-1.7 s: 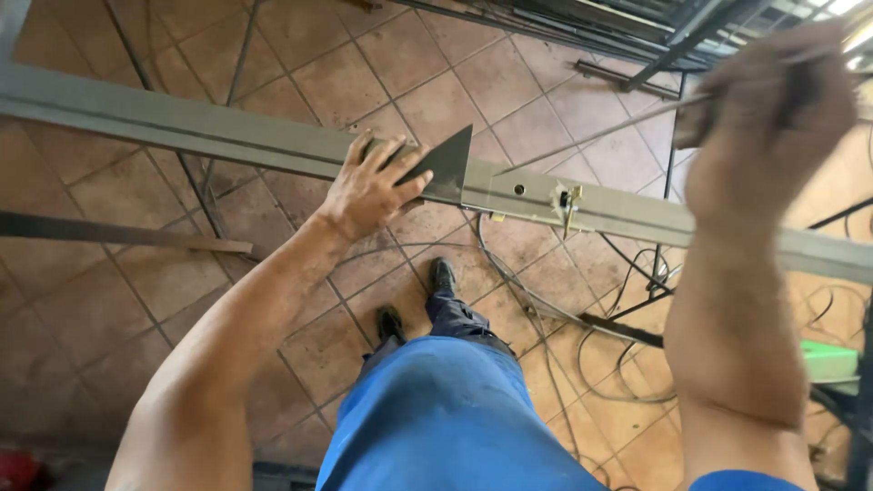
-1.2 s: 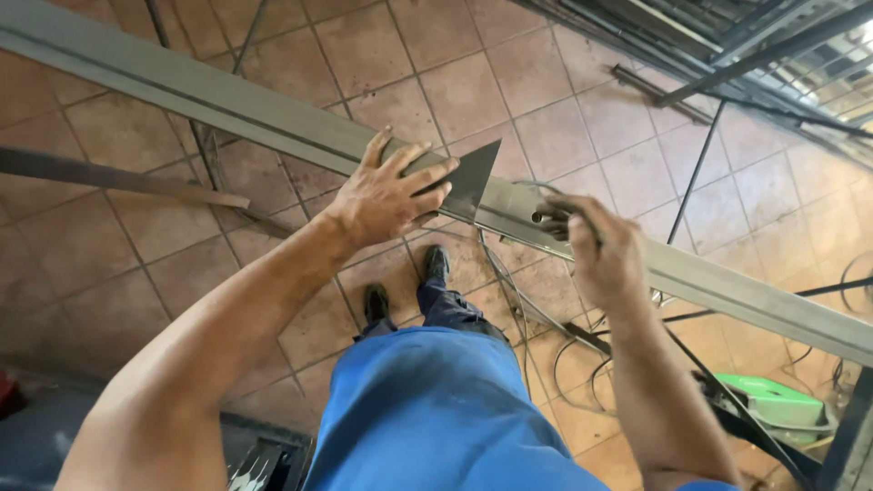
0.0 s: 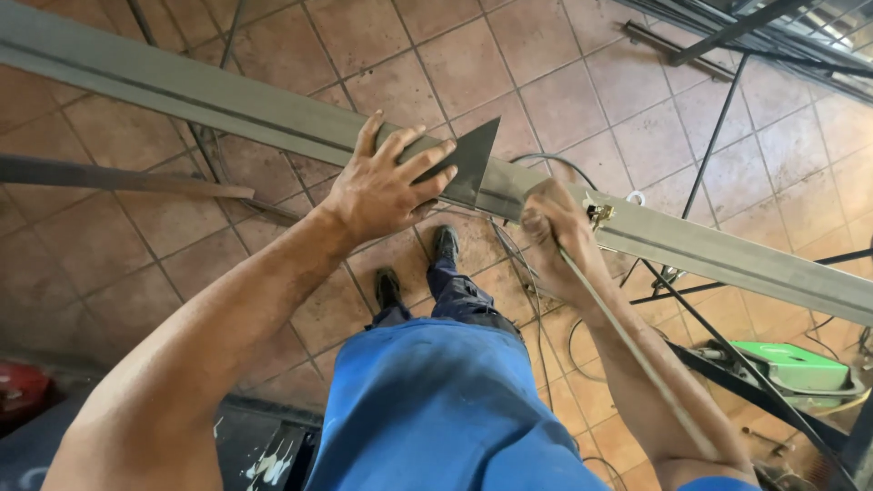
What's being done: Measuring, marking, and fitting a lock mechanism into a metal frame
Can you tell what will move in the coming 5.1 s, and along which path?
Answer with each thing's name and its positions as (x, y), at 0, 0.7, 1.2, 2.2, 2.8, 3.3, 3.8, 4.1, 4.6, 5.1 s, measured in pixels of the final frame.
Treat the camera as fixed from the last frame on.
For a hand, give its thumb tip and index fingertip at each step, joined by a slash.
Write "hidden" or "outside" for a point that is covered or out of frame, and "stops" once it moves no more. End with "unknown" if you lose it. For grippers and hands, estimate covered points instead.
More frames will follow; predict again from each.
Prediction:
dark triangular metal square: (467, 162) (468, 162) (468, 159) (467, 162) (465, 167) (393, 298) (396, 242) (452, 132) (471, 129) (469, 139)
long thin metal scribing rod: (621, 331) (624, 320) (611, 313) (625, 351) (661, 420) (583, 489) (688, 382) (761, 309) (793, 210) (724, 242)
left hand: (433, 198)/(450, 170) (431, 201)/(447, 173) (434, 203)/(445, 174) (432, 202)/(446, 174) (436, 194)/(450, 172) (368, 317)/(359, 288) (391, 277)/(393, 236) (441, 157)/(436, 141) (457, 153)/(463, 116) (457, 155)/(470, 136)
right hand: (534, 214)/(525, 238) (544, 225)/(543, 240) (541, 206)/(525, 239) (543, 220)/(544, 249) (525, 317)/(521, 344) (493, 409)/(486, 399) (583, 378)/(577, 378) (754, 253)/(714, 246) (742, 135)/(713, 148) (733, 158)/(705, 181)

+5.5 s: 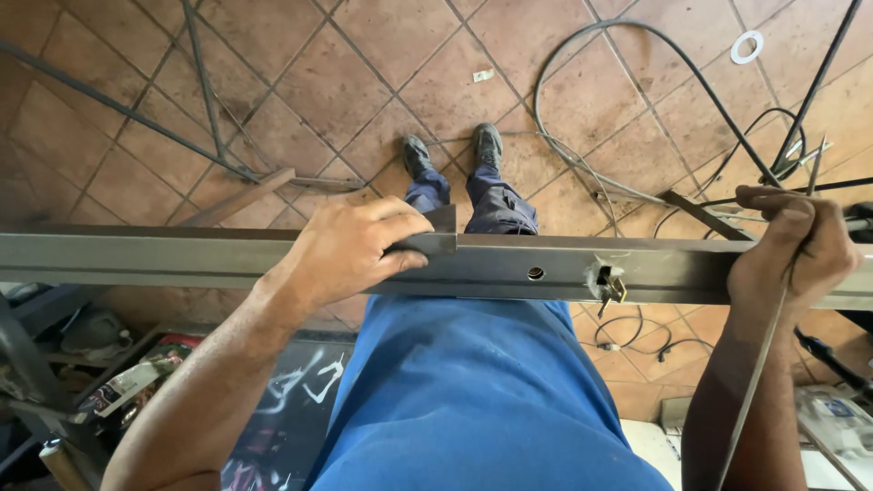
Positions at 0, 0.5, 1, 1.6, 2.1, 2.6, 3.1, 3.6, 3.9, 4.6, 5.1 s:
dark triangular metal square: (435, 233) (437, 232) (439, 230) (444, 225) (443, 222) (444, 222) (442, 225) (442, 224) (443, 224) (444, 224) (412, 205)
long thin metal scribing rod: (773, 321) (775, 317) (804, 319) (554, 115) (537, 82) (538, 73) (532, 74) (583, 74) (567, 69) (569, 82) (855, 106)
left hand: (424, 260)/(425, 229) (426, 258)/(425, 229) (428, 256)/(435, 222) (429, 250)/(438, 223) (425, 249)/(436, 222) (425, 246)/(438, 216) (423, 248)/(436, 219) (426, 248)/(437, 220) (428, 249)/(437, 220) (427, 250)/(439, 222) (404, 228)/(415, 183)
right hand: (805, 202)/(756, 205) (807, 206)/(752, 203) (821, 198)/(828, 150) (496, 180)/(493, 192) (465, 193)/(473, 196) (473, 185)/(473, 182) (461, 211)/(471, 220) (463, 193)/(478, 203) (471, 186)/(479, 193) (463, 194)/(470, 203) (714, 122)/(741, 130)

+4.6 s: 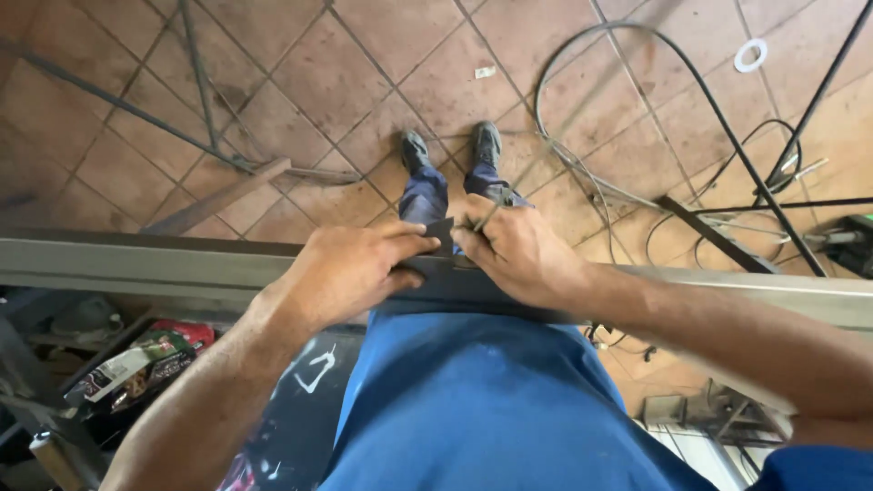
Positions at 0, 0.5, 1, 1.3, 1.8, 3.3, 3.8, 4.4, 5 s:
dark triangular metal square: (436, 254) (406, 238) (594, 268) (624, 272) (640, 269) stops
long thin metal scribing rod: (566, 125) (842, 182) outside outside outside (853, 175) (834, 164) (823, 194) (865, 160)
left hand: (420, 281)/(432, 251) (396, 262)/(409, 215) (581, 292)/(582, 251) (611, 293)/(613, 259) (622, 293)/(625, 259) (620, 298)/(624, 260) (618, 297)/(626, 260) (622, 299)/(627, 267) (622, 301)/(626, 271)
right hand: (457, 230)/(464, 238) (706, 179)/(732, 192) outside outside outside (689, 250)/(679, 255) (673, 278)/(666, 289) (696, 267)/(699, 270) (703, 248)/(710, 257)

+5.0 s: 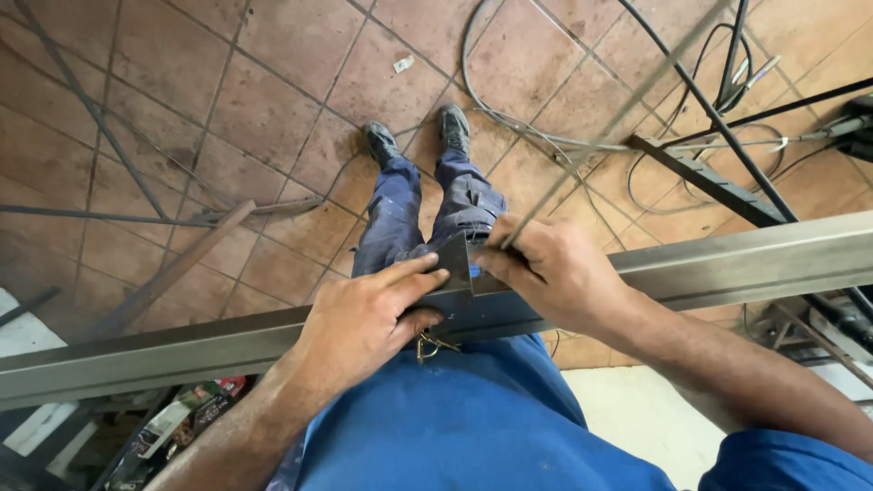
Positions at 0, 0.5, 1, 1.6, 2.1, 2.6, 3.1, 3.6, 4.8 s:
dark triangular metal square: (454, 277) (453, 276) (445, 279) (305, 271) (478, 469) (498, 388) (489, 378) (483, 398) (543, 487)
long thin metal scribing rod: (614, 120) (659, 145) (647, 187) (679, 175) (631, 394) (614, 302) (536, 288) (470, 307) (690, 476)
brass lock cylinder with keys: (428, 344) (428, 344) (428, 344) (428, 344) (428, 344) (414, 340) (427, 348) (381, 418) (381, 406)
silver mortise lock body: hidden hidden hidden hidden hidden hidden (397, 364) hidden (386, 382)
left hand: (438, 317)/(444, 282) (438, 317)/(443, 280) (429, 315)/(433, 276) (259, 315)/(281, 287) outside/(454, 473) (424, 351)/(417, 327) (429, 353)/(433, 330) (337, 410)/(361, 388) (369, 372)/(378, 395)
right hand: (479, 254)/(490, 261) (473, 257)/(484, 260) (542, 202)/(539, 224) (596, 189)/(579, 194) (506, 472)/(492, 447) (531, 380)/(511, 339) (512, 370)/(516, 323) (471, 367)/(460, 347) outside/(576, 472)

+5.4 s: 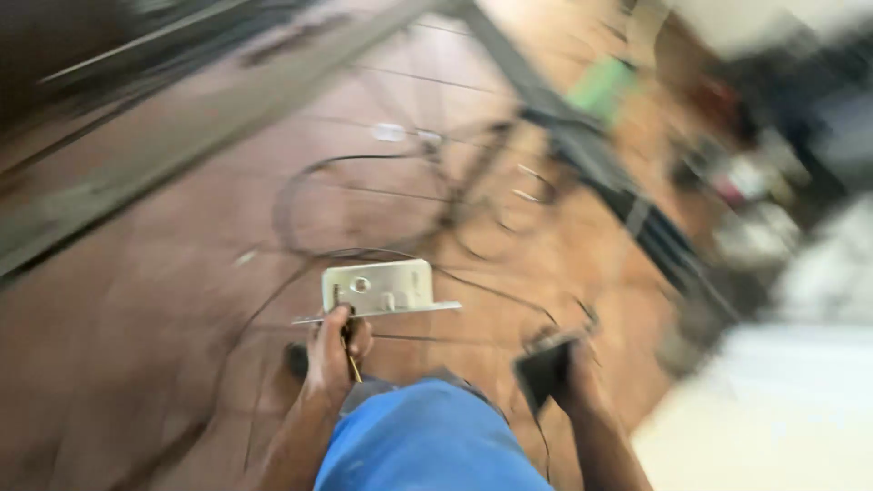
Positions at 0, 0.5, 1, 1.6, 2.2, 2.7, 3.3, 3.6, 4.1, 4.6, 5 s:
dark triangular metal square: (542, 372) (828, 423) outside outside outside outside hidden hidden hidden hidden hidden
long thin metal scribing rod: (625, 245) outside outside outside outside hidden hidden hidden hidden hidden hidden
brass lock cylinder with keys: (349, 349) (687, 315) (830, 216) outside hidden hidden hidden hidden hidden hidden hidden
silver mortise lock body: (378, 289) (736, 309) outside outside hidden hidden hidden hidden hidden hidden hidden
left hand: (345, 309)/(343, 339) (697, 293)/(702, 312) (835, 199)/(838, 213) outside outside outside outside outside outside/(872, 215) (816, 350)/(794, 341) (692, 396)/(680, 387)
right hand: (585, 343)/(546, 332) outside/(821, 409) outside outside outside outside outside outside outside (778, 328)/(769, 329) (704, 401)/(708, 402)

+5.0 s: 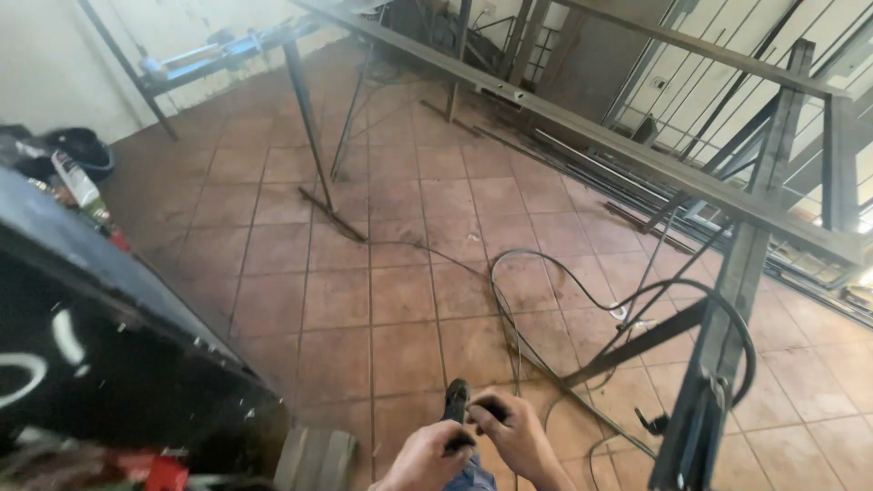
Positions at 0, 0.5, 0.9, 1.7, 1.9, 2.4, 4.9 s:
left hand: (465, 450)/(473, 442) (492, 241)/(493, 242) (496, 172)/(500, 174) (526, 86)/(522, 73) (496, 71)/(491, 56) (478, 68)/(469, 73) (423, 130)/(424, 137)
right hand: (472, 409)/(470, 418) (508, 219)/(504, 222) (549, 176)/(547, 180) (540, 94)/(545, 91) (538, 94)/(545, 91) (541, 98)/(550, 104) unknown

